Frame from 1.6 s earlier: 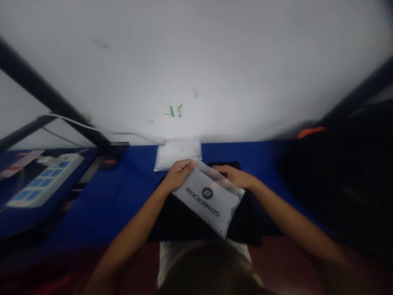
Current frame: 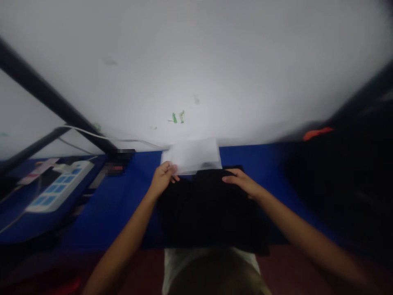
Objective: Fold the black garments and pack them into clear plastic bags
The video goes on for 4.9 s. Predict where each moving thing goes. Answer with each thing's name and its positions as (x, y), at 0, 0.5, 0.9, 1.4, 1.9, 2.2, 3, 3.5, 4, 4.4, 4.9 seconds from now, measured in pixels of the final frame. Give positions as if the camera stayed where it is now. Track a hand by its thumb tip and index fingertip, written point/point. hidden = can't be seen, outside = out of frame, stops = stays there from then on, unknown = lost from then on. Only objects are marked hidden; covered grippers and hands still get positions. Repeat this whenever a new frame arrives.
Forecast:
frosted ROCKBROS zip bag: (194, 156) (186, 155) stops
black garment: (215, 185) (217, 190) (221, 189) (229, 195) (232, 193) (207, 191) (205, 202) (217, 199) (217, 191) (218, 191) (213, 201)
left hand: (179, 167)/(176, 171) (185, 165)/(182, 158) (215, 194)/(214, 183) (249, 201)/(233, 188) (229, 184)/(228, 186) (184, 172)/(186, 169) (175, 193)/(173, 184) (199, 190)/(198, 190) (196, 177)/(188, 181) (196, 176)/(192, 175) (188, 194)/(189, 189)
right hand: (221, 180)/(219, 179) (228, 192)/(225, 190) (229, 189)/(226, 187) (231, 175)/(229, 175) (236, 172)/(231, 174) (237, 191)/(239, 172) (243, 202)/(237, 183) (245, 208)/(238, 194) (245, 192)/(242, 190) (240, 170)/(239, 168) (236, 197)/(234, 191)

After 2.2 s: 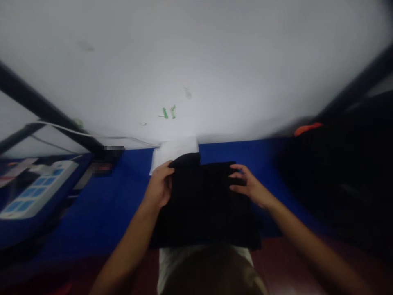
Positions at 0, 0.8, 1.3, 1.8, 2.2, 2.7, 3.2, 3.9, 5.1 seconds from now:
black garment: (200, 188) (199, 200) (211, 196) (211, 188) (212, 188) (207, 198) (209, 217) (213, 215) (208, 195)
left hand: (175, 170)/(177, 168) (167, 192)/(165, 183) (192, 188)/(191, 189) (190, 175)/(181, 179) (189, 174)/(185, 173) (181, 192)/(182, 188) (176, 231)/(179, 226) (203, 217)/(208, 192) (206, 182)/(205, 183)
right hand: (231, 187)/(232, 168) (237, 198)/(231, 180) (238, 204)/(232, 191) (238, 188)/(236, 186) (233, 167)/(233, 164) (229, 194)/(228, 188) (245, 213)/(241, 207) (238, 227)/(243, 230) (211, 167)/(215, 172)

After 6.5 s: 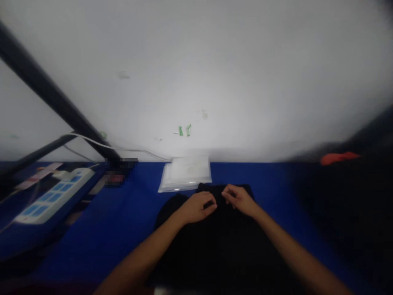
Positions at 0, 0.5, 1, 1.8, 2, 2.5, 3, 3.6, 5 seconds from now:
black garment: (219, 221) (220, 222) (221, 224) (223, 230) (223, 256) (218, 260) (215, 237) (225, 214) (205, 228)
left hand: (216, 207)/(216, 207) (220, 222)/(221, 212) (219, 220)/(223, 210) (210, 232)/(214, 228) (189, 284)/(189, 282) (168, 264)/(176, 261) (180, 209)/(176, 206) (203, 193)/(206, 187) (177, 214)/(175, 201)
right hand: (223, 192)/(225, 197) (221, 203)/(232, 210) (221, 201)/(231, 209) (240, 214)/(246, 221) (265, 268)/(264, 264) (279, 292)/(273, 286) (253, 217)/(250, 213) (251, 195)/(249, 192) (238, 219)/(235, 219)

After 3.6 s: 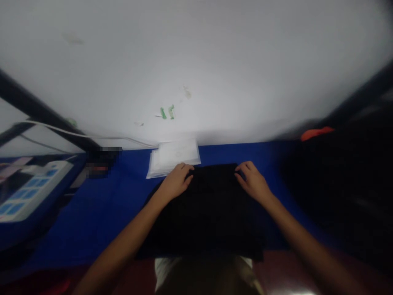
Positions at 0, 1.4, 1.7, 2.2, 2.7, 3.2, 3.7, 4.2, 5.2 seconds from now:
frosted ROCKBROS zip bag: (178, 153) (178, 153) (178, 153) (178, 153) (178, 153) (178, 153) (179, 154) (181, 166) (186, 196)
black garment: (213, 193) (192, 206) (218, 208) (229, 205) (230, 203) (211, 189) (212, 189) (215, 191) (215, 198)
left hand: (191, 176)/(194, 170) (164, 197)/(162, 186) (218, 219)/(227, 199) (212, 202)/(207, 186) (226, 214)/(227, 187) (186, 167)/(188, 166) (171, 161)/(177, 158) (177, 181)/(179, 173) (206, 206)/(203, 205)
right hand: (237, 174)/(235, 171) (222, 196)/(221, 196) (214, 191)/(211, 179) (252, 199)/(247, 188) (237, 226)/(221, 183) (222, 201)/(212, 189) (223, 199)/(216, 187) (225, 204)/(217, 190) (207, 198)/(206, 193)

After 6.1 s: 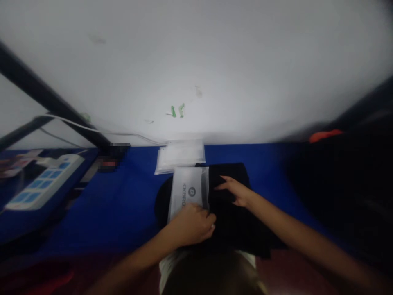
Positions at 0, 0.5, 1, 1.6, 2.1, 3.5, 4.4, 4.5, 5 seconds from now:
frosted ROCKBROS zip bag: (189, 193) (188, 191) (190, 192) (197, 190) (205, 175) (217, 179) (205, 165) stops
black garment: (218, 194) (214, 193) (210, 189) (214, 189) (216, 175) (214, 180) (205, 166) (207, 164) (207, 163)
left hand: (211, 226)/(206, 224) (213, 211)/(206, 212) (220, 213)/(213, 213) (227, 219)/(220, 212) (191, 157)/(189, 154) (213, 179)/(211, 173) (194, 163)/(195, 161) (190, 161)/(197, 160) (212, 178)/(213, 188)
right hand: (214, 190)/(212, 178) (208, 189)/(203, 176) (202, 200)/(205, 172) (215, 183)/(212, 175) (225, 176)/(222, 163) (222, 176)/(219, 171) (219, 180)/(223, 183) (220, 179)/(225, 182) (216, 180)/(216, 185)

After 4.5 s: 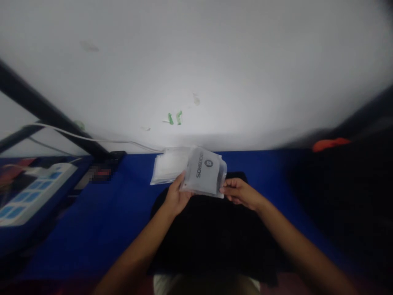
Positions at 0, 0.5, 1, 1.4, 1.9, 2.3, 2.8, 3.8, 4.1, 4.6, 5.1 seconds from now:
frosted ROCKBROS zip bag: (204, 172) (204, 172) (207, 167) (207, 170) (207, 171) (208, 171) (208, 173) (214, 180) (216, 177) (227, 158) (227, 158)
black garment: (205, 174) (206, 173) (208, 168) (209, 171) (208, 172) (209, 172) (209, 173) (215, 181) (217, 178) (227, 159) (227, 159)
left hand: (187, 171)/(195, 169) (211, 189)/(212, 200) (212, 193)/(206, 200) (213, 190)/(211, 201) (209, 189)/(207, 200) (212, 191)/(210, 201) (212, 192)/(203, 204) (214, 203)/(202, 214) (213, 198)/(204, 212) (218, 203)/(210, 213) (220, 206)/(214, 214)
right hand: (219, 190)/(225, 193) (214, 192)/(215, 197) (218, 186)/(220, 191) (214, 193)/(214, 198) (217, 183)/(214, 192) (214, 194)/(213, 199) (215, 184)/(221, 192) (236, 166)/(238, 172) (227, 172)/(227, 177) (232, 167)/(230, 172) (230, 171)/(226, 170)

